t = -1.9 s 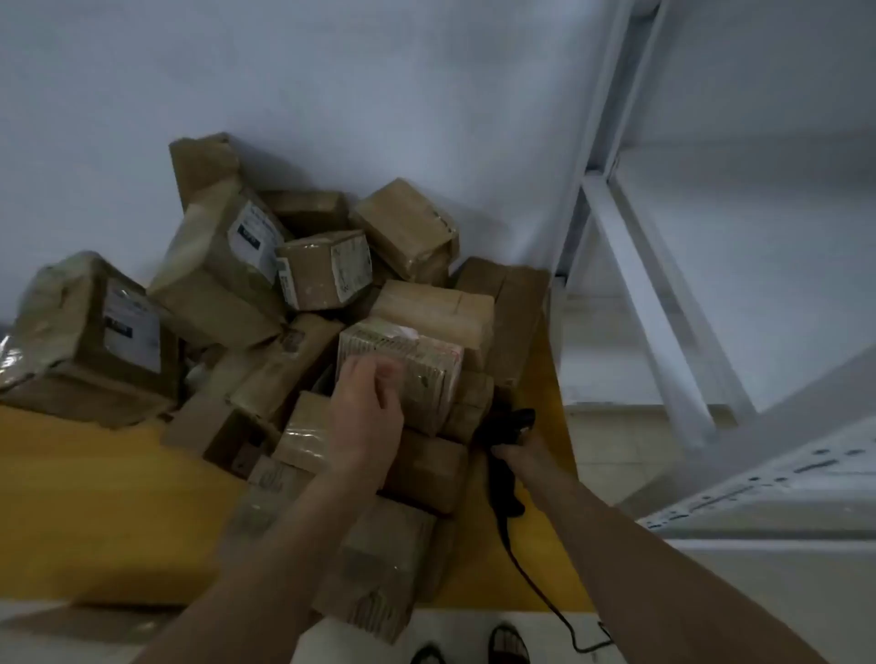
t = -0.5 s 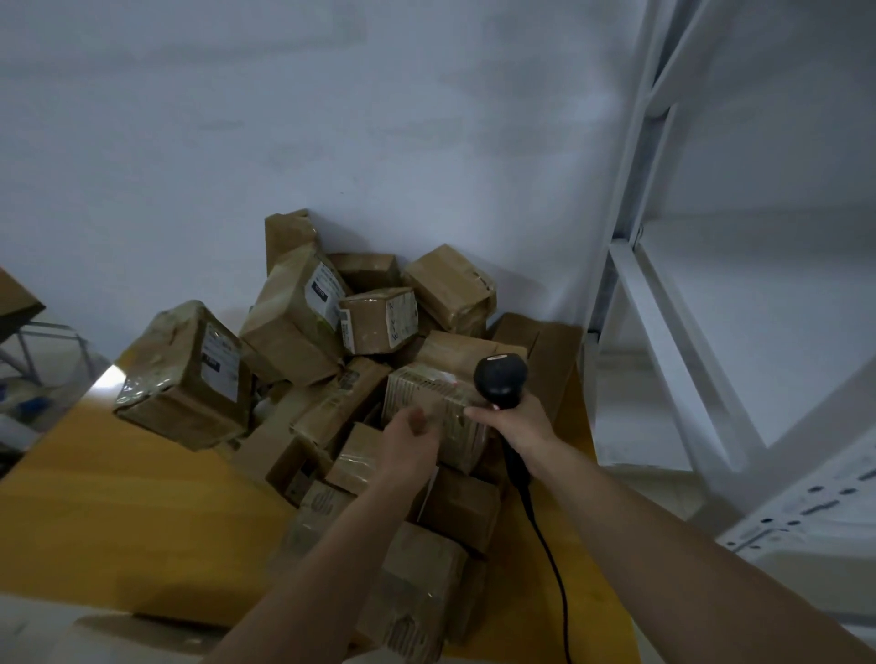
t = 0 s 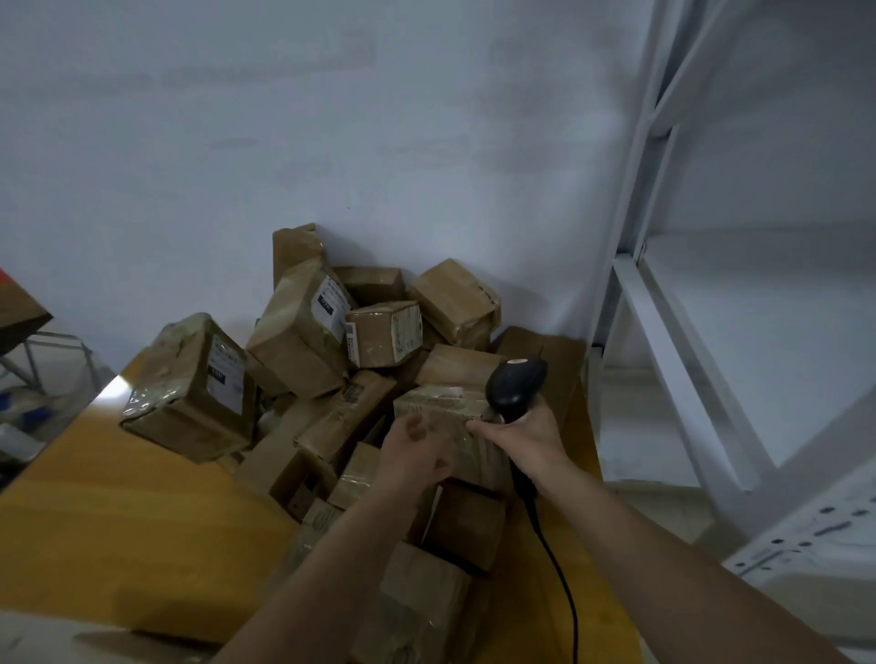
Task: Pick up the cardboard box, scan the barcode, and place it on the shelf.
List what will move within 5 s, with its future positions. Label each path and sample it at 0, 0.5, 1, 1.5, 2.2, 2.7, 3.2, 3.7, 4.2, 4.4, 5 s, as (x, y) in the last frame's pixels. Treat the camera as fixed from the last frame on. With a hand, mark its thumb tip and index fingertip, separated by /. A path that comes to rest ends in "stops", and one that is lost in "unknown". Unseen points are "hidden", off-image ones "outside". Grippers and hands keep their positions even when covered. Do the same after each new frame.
black corded barcode scanner: (516, 408) (474, 432) (529, 420) (591, 481) hidden hidden hidden hidden hidden hidden hidden
small cardboard box with handwritten 4-3-4 label: (452, 435) (442, 427) (461, 402) (508, 442) outside outside outside hidden outside outside outside
left hand: (446, 437)/(421, 417) (455, 385)/(451, 430) (463, 437)/(468, 419) (493, 516)/(496, 449) outside unknown
right hand: (463, 424)/(505, 388) (441, 466)/(466, 398) (488, 432)/(498, 403) (544, 479)/(564, 443) unknown

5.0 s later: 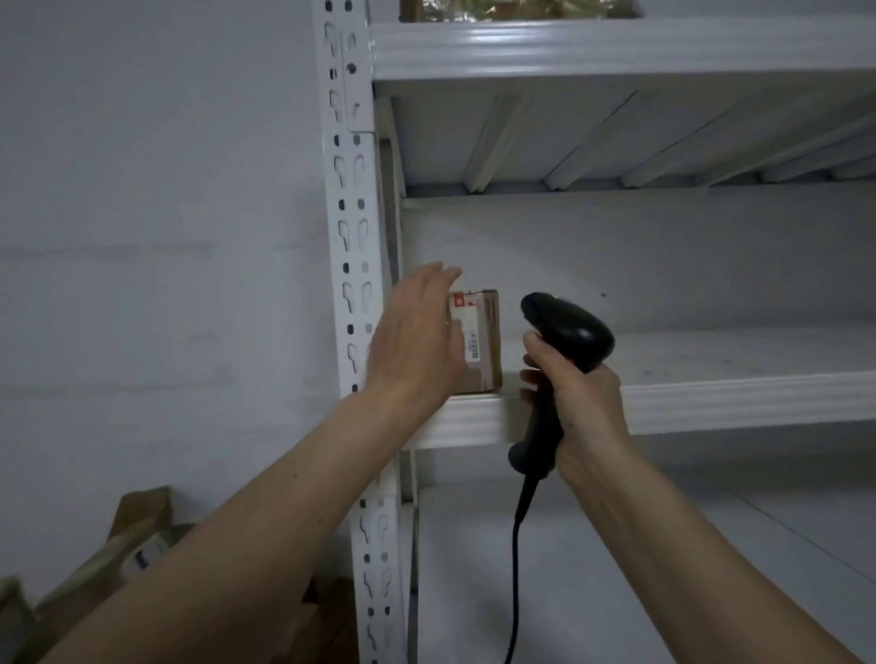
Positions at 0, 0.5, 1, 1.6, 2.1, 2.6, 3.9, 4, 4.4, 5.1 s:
black corded barcode scanner: (556, 367) (400, 548) outside outside outside outside (214, 630) (219, 625) (180, 606) outside
small cardboard box with handwritten 4-3-4 label: (465, 342) (445, 343) stops
small taped cardboard box with 070 label: outside outside outside outside outside outside (196, 649) (201, 656) (156, 630) (137, 616)
left hand: (453, 315)/(454, 261) (283, 520)/(307, 483) outside outside outside outside outside (115, 657)/outside outside/(118, 637) (79, 660)/(96, 620)
right hand: (524, 337)/(533, 340) (356, 550)/(353, 546) outside outside outside outside (171, 618)/(195, 615) (174, 622)/(196, 615) (141, 606)/(166, 596) outside

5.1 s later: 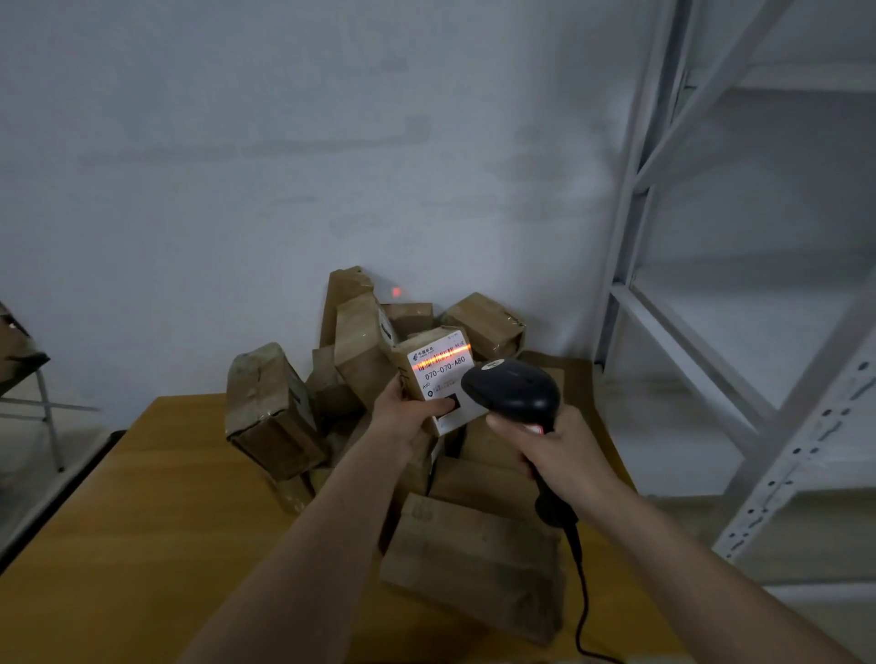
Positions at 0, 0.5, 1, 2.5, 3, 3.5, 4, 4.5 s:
black corded barcode scanner: (523, 415) (657, 412) outside outside outside outside outside outside
small taped cardboard box with 070 label: (438, 376) (564, 410) outside outside outside outside outside outside
left hand: (455, 408)/(432, 378) (565, 419)/(546, 401) outside outside outside outside outside (871, 417)/outside
right hand: (489, 421)/(498, 439) (616, 413)/(613, 409) outside outside outside outside outside outside

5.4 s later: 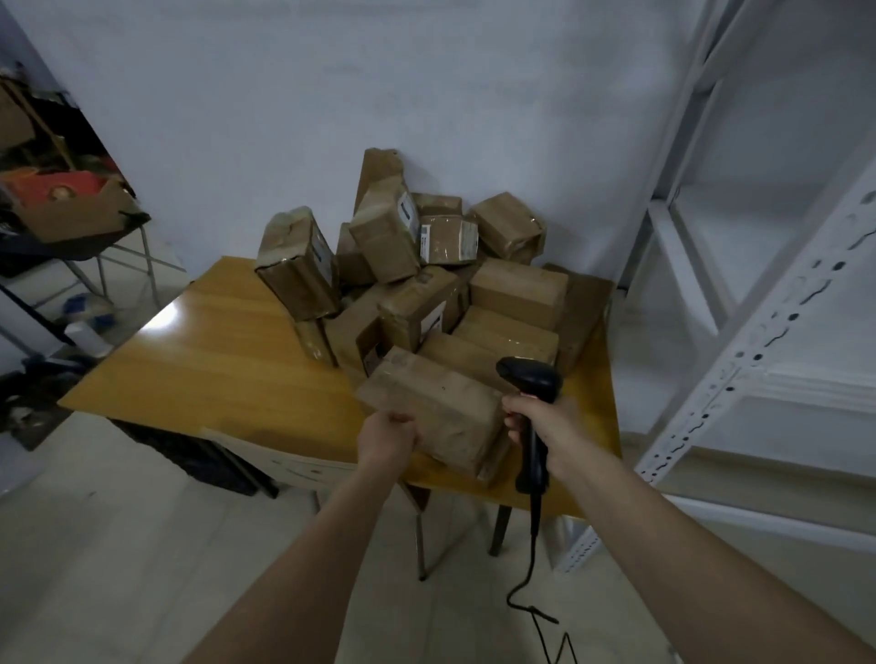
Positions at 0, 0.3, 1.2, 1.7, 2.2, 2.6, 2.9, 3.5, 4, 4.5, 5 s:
black corded barcode scanner: (531, 408) (520, 391) (547, 374) (549, 355) (571, 353) (570, 326) (564, 336) (526, 293) (538, 300) (563, 300) (691, 384)
long cardboard box with white label: (431, 408) (431, 401) (471, 380) (492, 352) (478, 316) (503, 316) (499, 330) (463, 285) (466, 277) (504, 287) (602, 353)
left hand: (407, 427)/(411, 420) (431, 409)/(413, 432) (474, 392)/(454, 386) (522, 376)/(470, 356) (460, 324)/(486, 339) (464, 335)/(480, 327) (477, 328)/(477, 341) (468, 315)/(449, 289) (464, 304)/(435, 271) (494, 313)/(471, 279) (564, 382)/(573, 322)
right hand: (499, 401)/(505, 399) (489, 382)/(498, 382) (508, 362)/(518, 366) (499, 351)/(524, 349) (537, 326)/(547, 336) (528, 316)/(530, 324) (517, 330)/(534, 328) (493, 290)/(502, 290) (505, 296)/(510, 304) (527, 291)/(532, 296) (641, 363)/(669, 346)

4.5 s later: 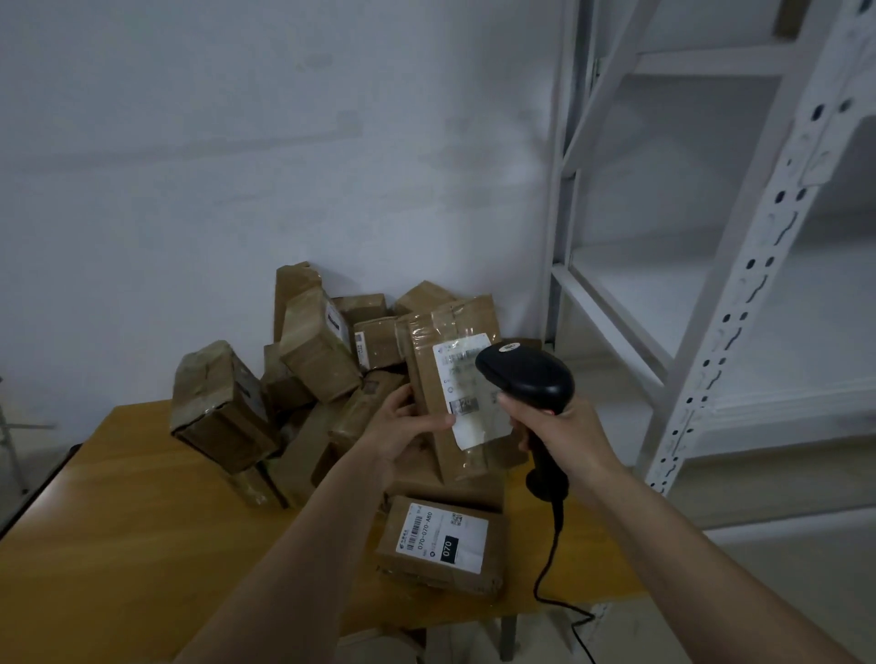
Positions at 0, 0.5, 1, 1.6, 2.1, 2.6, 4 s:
black corded barcode scanner: (534, 400) (680, 458) outside outside outside outside (498, 518)
long cardboard box with white label: (463, 389) (580, 439) (758, 445) (779, 345) (731, 346) (697, 330) (711, 321)
left hand: (466, 425)/(424, 385) (562, 484)/(538, 407) (805, 485)/(729, 394) outside/(860, 270) outside/(841, 317) (792, 343)/(790, 296) (405, 554)/(398, 547)
right hand: (498, 400)/(502, 402) (629, 449)/(644, 423) outside outside outside (874, 354)/(873, 348) (467, 528)/(478, 518)

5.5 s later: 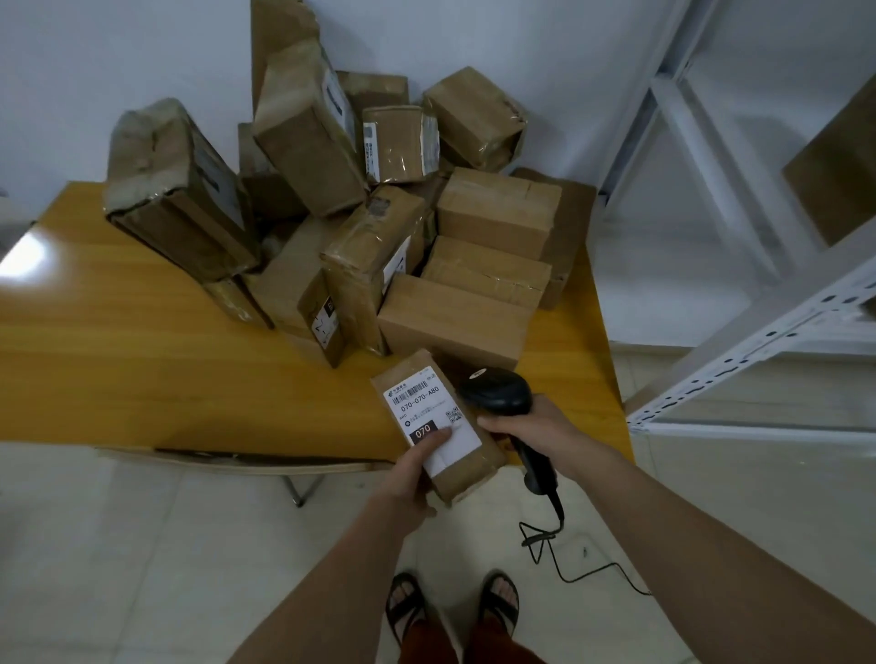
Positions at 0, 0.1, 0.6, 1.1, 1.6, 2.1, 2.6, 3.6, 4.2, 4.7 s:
black corded barcode scanner: (509, 411) (513, 410) (544, 362) (550, 341) (563, 346) (562, 353) (569, 351) (573, 274) (583, 279) (794, 375)
flat cardboard box with 070 label: (437, 426) (444, 427) (480, 405) (483, 376) (469, 336) (469, 327) (474, 332) (420, 219) (448, 220) (614, 337)
left hand: (463, 435)/(453, 435) (473, 440)/(456, 439) (497, 447)/(469, 415) (503, 408)/(473, 396) (483, 360)/(464, 357) (487, 354)/(460, 337) (491, 360)/(469, 341) (467, 276)/(405, 229) (476, 281)/(438, 231) (613, 394)/(586, 325)
right hand: (472, 421)/(480, 409) (477, 423)/(483, 409) (496, 370)/(513, 351) (502, 352)/(520, 336) (519, 343)/(536, 336) (521, 346)/(538, 345) (523, 345)/(541, 343) (516, 273)/(515, 294) (525, 282)/(520, 298) (709, 365)/(718, 362)

